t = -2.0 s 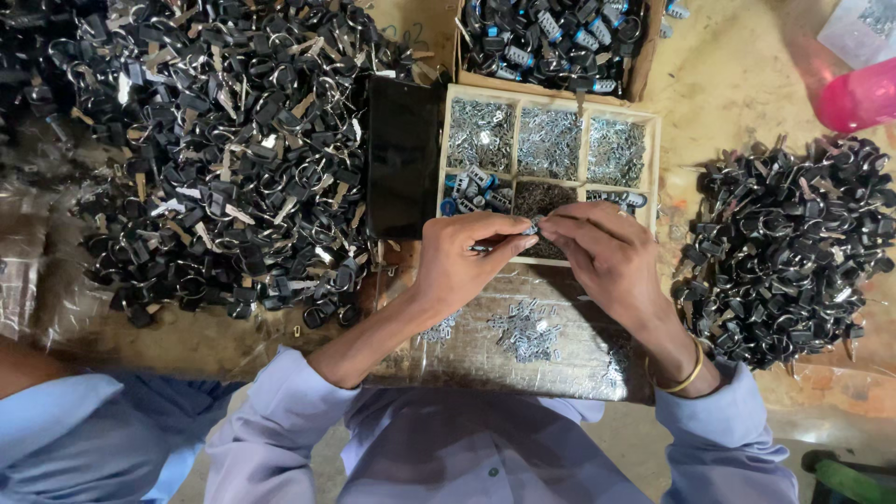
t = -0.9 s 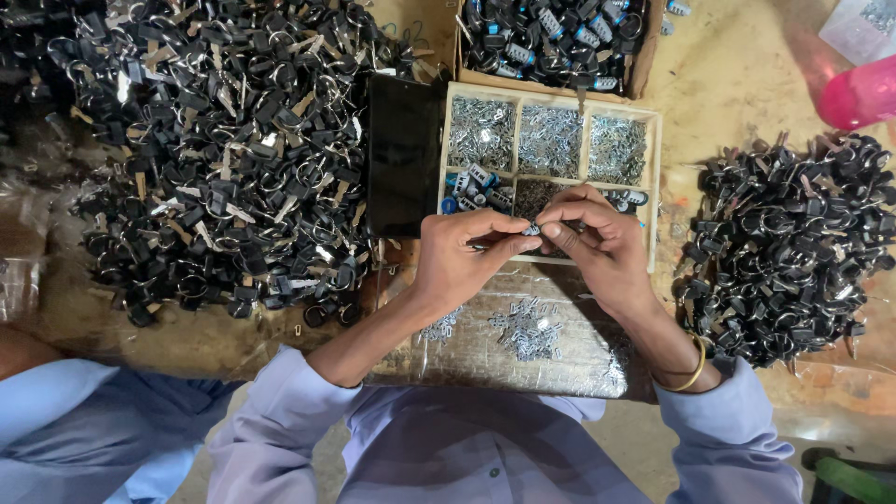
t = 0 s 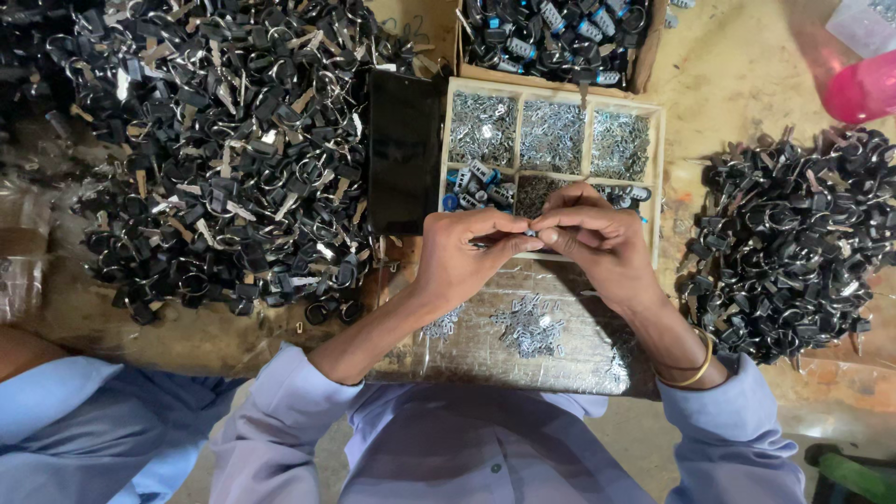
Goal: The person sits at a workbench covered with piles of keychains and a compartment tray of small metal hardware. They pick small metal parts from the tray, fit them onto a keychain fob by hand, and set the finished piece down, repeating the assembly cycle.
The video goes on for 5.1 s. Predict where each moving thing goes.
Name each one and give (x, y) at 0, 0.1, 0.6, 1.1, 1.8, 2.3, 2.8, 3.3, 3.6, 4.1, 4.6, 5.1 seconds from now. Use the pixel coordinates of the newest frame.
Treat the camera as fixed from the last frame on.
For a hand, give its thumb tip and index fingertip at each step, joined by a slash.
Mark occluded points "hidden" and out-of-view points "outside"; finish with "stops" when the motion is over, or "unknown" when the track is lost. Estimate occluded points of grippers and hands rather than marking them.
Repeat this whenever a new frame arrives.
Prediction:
silver lock cylinder with blue cap: (531, 232) (539, 229) (541, 221) (537, 226) (534, 230) (542, 225) (536, 230) (536, 231) (538, 232) (547, 228) (542, 233) (478, 369)
left hand: (532, 240)/(526, 224) (528, 238)/(527, 222) (524, 232)/(525, 213) (525, 236)/(528, 215) (519, 238)/(524, 222) (523, 235)/(525, 220) (524, 238)/(525, 224) (531, 241)/(529, 227) (529, 242)/(530, 228) (525, 242)/(529, 228) (528, 243)/(524, 227) (468, 382)/(460, 360)
right hand: (542, 238)/(537, 224) (553, 244)/(546, 221) (564, 217)/(565, 209) (563, 230)/(557, 214) (570, 253)/(548, 223) (569, 218)/(570, 203) (551, 233)/(545, 218) (551, 234)/(547, 217) (551, 235)/(548, 219) (571, 232)/(578, 219) (611, 310)/(611, 294) (545, 399)/(564, 367)

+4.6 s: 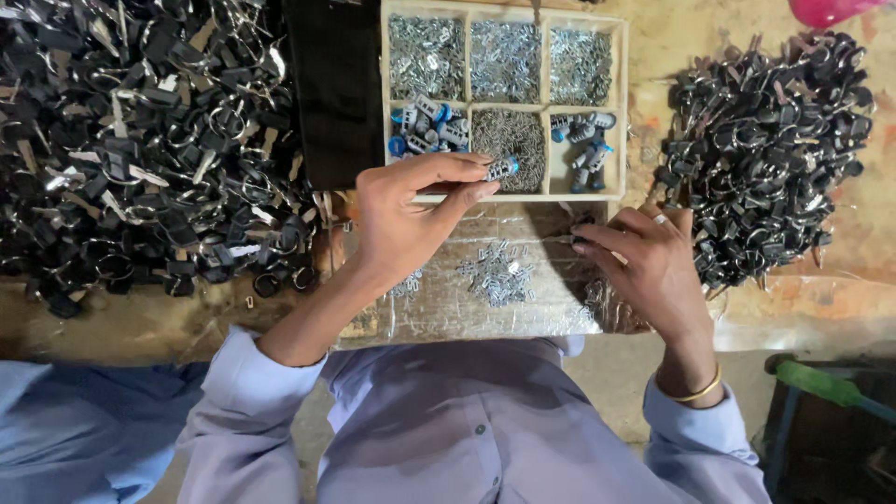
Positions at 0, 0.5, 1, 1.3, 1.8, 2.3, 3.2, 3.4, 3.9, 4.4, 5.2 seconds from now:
silver lock cylinder with blue cap: (501, 169) (447, 321) (478, 332) (479, 330) (480, 332) (474, 335) (483, 331) (489, 337) (474, 334) (481, 330) (462, 332)
left hand: (488, 183)/(481, 165) (439, 335)/(427, 314) (470, 347)/(465, 328) (473, 345)/(467, 329) (474, 347)/(467, 333) (469, 350)/(462, 333) (474, 346)/(471, 333) (480, 349)/(476, 338) (470, 348)/(462, 333) (471, 343)/(466, 329) (458, 347)/(449, 332)
right hand: (580, 248)/(579, 232) (520, 344)/(536, 311) (531, 340)/(527, 330) (501, 338)/(508, 328) (573, 307)/(576, 286) (537, 340)/(563, 296) (494, 345)/(503, 331) (521, 341)/(522, 329) (527, 357)/(517, 342) (498, 344)/(497, 325) (492, 348)/(506, 309)

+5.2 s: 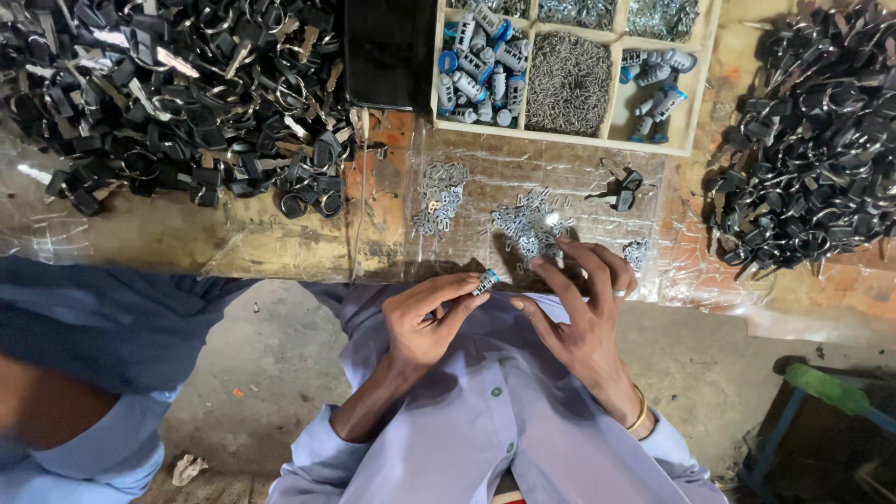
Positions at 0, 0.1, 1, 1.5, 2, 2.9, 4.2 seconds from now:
silver lock cylinder with blue cap: (484, 283) (483, 281) (487, 279) (476, 277) (425, 271) (487, 278) (471, 274)
left hand: (479, 297)/(471, 280) (478, 297)/(471, 280) (479, 293)/(474, 275) (471, 290)/(462, 276) (426, 287)/(408, 273) (477, 292)/(472, 276) (466, 290)/(457, 272)
right hand: (513, 302)/(534, 264) (512, 306)/(521, 279) (500, 298)/(502, 290) (501, 288)/(493, 268) (453, 295)/(454, 249) (497, 291)/(510, 279) (497, 299)/(499, 282)

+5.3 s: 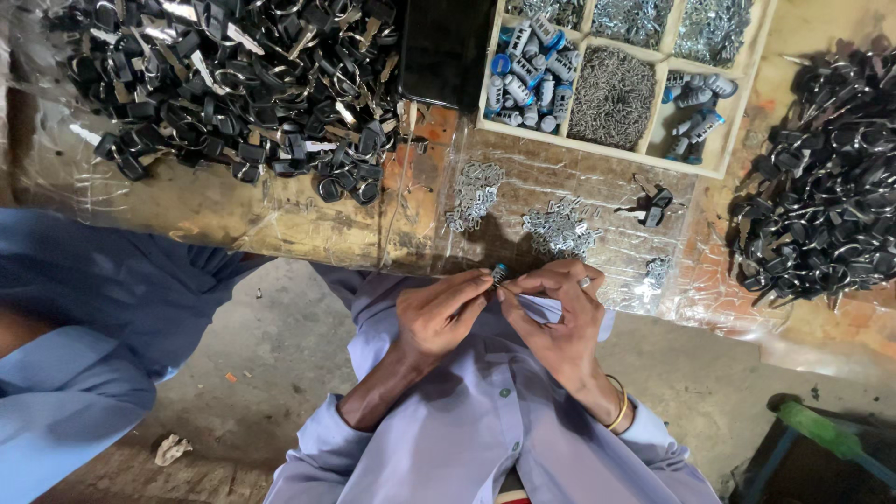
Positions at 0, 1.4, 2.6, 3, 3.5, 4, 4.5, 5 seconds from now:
silver lock cylinder with blue cap: (498, 274) (521, 305) (525, 309) (528, 305) (526, 305) (524, 310) (517, 300) (407, 249)
black-headed keys on a ring: (654, 206) (547, 310) (559, 311) (559, 307) (556, 304) (557, 310) (549, 301) (593, 279)
left hand: (483, 291)/(484, 275) (511, 309)/(483, 305) (519, 308)/(469, 302) (518, 305)/(470, 300) (516, 313)/(468, 311) (514, 314)/(466, 309) (512, 309)/(488, 293) (402, 266)/(397, 248)
right hand: (504, 294)/(521, 278) (535, 325)/(550, 311) (532, 321)/(555, 319) (535, 316)/(558, 316) (531, 318)/(556, 315) (529, 323)/(555, 320) (529, 311)/(551, 307) (573, 288)/(583, 266)

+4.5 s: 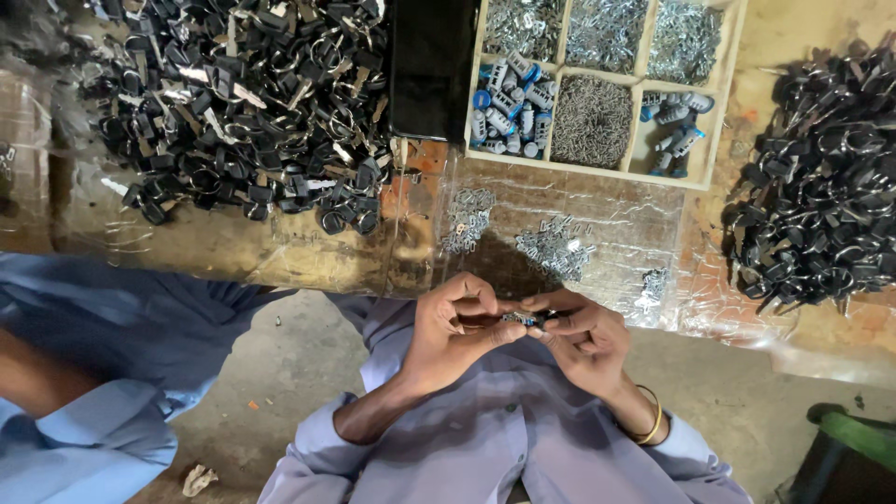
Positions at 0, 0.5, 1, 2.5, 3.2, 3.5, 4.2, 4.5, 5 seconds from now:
silver lock cylinder with blue cap: (519, 318) (410, 273) (371, 257) (375, 245) (457, 260) (480, 269) hidden hidden hidden
black-headed keys on a ring: (550, 318) (593, 293) (486, 258) (406, 236) (533, 235) hidden hidden hidden hidden
left hand: (514, 327)/(489, 312) (406, 290)/(401, 272) (373, 264)/(361, 256) (386, 248)/(365, 242) (446, 266)/(443, 254) (467, 269)/(430, 281) (512, 317)/(484, 311) (504, 305)/(487, 299) (548, 207)/(538, 201)
right hand: (533, 328)/(553, 323) (574, 303)/(582, 281) (473, 279)/(458, 266) (394, 241)/(370, 235) (513, 249)/(495, 227) (547, 265)/(516, 259) unknown

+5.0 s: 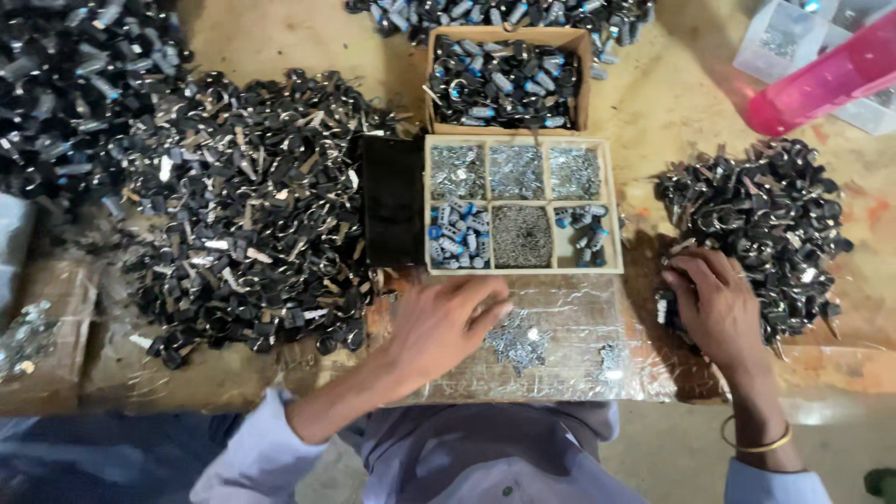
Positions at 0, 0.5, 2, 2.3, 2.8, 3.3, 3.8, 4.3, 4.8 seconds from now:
black-headed keys on a ring: hidden (662, 303) (588, 304) (588, 304) (588, 304) hidden hidden hidden hidden
left hand: (506, 308)/(498, 304) (566, 245)/(584, 230) (509, 259)/(509, 238) (509, 259)/(507, 237) (509, 262)/(506, 241) (512, 263)/(507, 247) stops
right hand: (673, 274)/(677, 261) (667, 295)/(678, 274) (537, 244)/(537, 230) (540, 242)/(539, 229) (542, 236)/(545, 230) (531, 254)/(523, 242) (532, 256)/(524, 244) (526, 263)/(517, 253) (536, 261)/(526, 241)

